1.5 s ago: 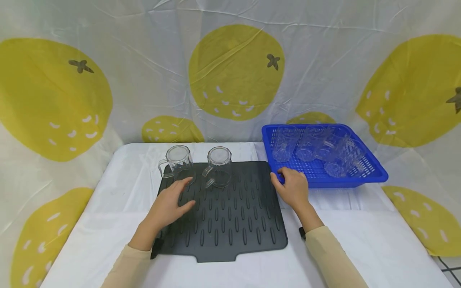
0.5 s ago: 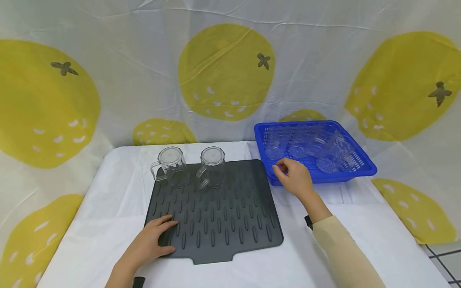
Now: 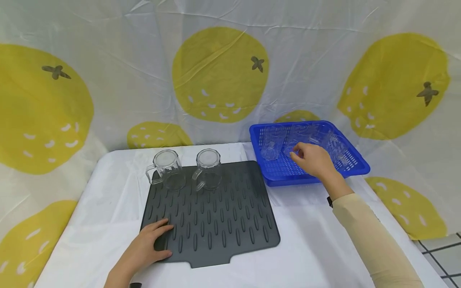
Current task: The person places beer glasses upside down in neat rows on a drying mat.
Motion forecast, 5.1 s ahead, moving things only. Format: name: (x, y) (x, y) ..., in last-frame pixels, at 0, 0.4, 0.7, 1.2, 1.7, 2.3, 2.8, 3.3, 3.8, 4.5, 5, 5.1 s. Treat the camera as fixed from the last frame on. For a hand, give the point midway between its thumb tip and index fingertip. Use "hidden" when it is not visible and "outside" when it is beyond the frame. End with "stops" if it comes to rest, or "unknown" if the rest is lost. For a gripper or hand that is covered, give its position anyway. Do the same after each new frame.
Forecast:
clear beer mug with handle: (331, 147) (331, 147) (331, 147) (331, 147) (326, 154) (327, 153) (330, 148) (333, 140) (325, 135) (306, 137) (288, 144) (285, 145)
right hand: (298, 154) (324, 143) (336, 139) unknown

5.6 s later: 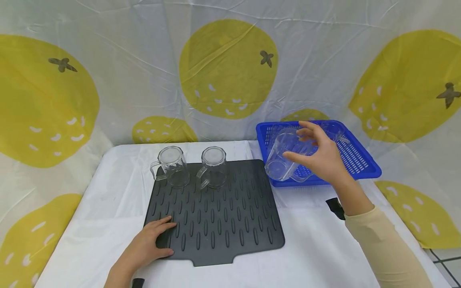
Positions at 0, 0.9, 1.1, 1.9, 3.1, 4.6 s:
clear beer mug with handle: (285, 155) (267, 170) (263, 173) (250, 179) (254, 176) (248, 178)
left hand: (180, 240) (180, 240) (180, 239) (217, 204) (245, 189) (232, 172)
right hand: (298, 138) (277, 155) (272, 158) (258, 165) (270, 162) (273, 179)

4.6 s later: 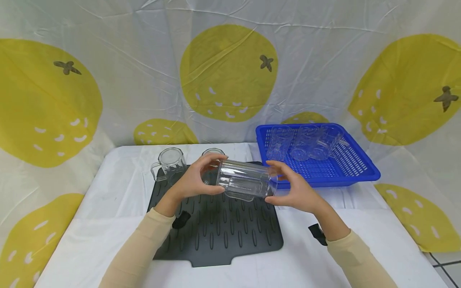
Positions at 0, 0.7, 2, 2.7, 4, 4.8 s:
clear beer mug with handle: (246, 179) (245, 179) (246, 182) (249, 177) (252, 169) (250, 168)
left hand: (230, 173) (235, 168) (253, 173) (258, 169) (262, 160) (259, 161)
right hand: (271, 181) (267, 191) (290, 176) (293, 176) stops

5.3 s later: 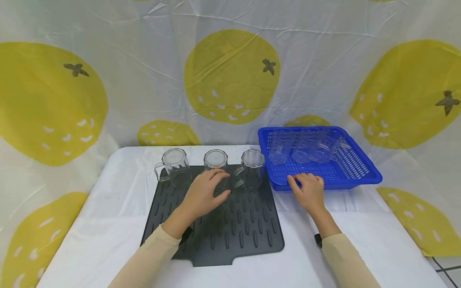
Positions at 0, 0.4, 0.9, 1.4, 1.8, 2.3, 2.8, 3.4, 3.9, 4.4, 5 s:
clear beer mug with handle: (281, 147) (281, 147) (281, 147) (281, 147) (281, 147) (281, 147) (281, 147) (281, 147) (280, 148) (282, 148) (288, 140)
left hand: (234, 185) (204, 213) (189, 228) (185, 234) stops
right hand: (295, 179) (295, 179) (296, 178) (295, 178) (295, 178) (295, 147) (292, 136) (292, 132) (290, 132) (292, 133) (298, 124)

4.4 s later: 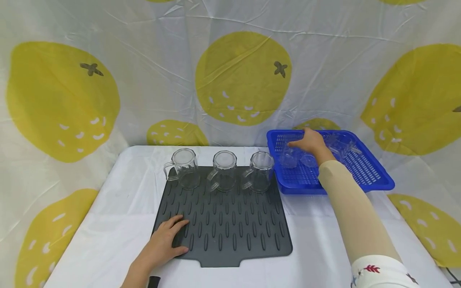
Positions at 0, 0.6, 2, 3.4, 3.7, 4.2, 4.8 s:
clear beer mug with handle: (292, 150) (298, 143) (296, 150) (265, 170) (257, 174) (246, 180) (236, 187)
right hand: (302, 135) (308, 127) (308, 132) (276, 156) (268, 161) (256, 170) (244, 177)

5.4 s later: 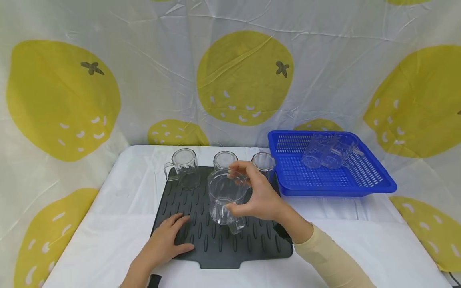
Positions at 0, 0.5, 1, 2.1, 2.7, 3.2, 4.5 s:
clear beer mug with handle: (227, 197) (221, 203) (221, 206) (205, 205) (201, 203) (199, 205) (189, 212)
left hand: (197, 231) (211, 222) (219, 221) (186, 211) (178, 202) (178, 200) (185, 205)
right hand: (233, 187) (228, 193) (231, 197) (236, 198) (229, 207) (224, 213) (278, 174)

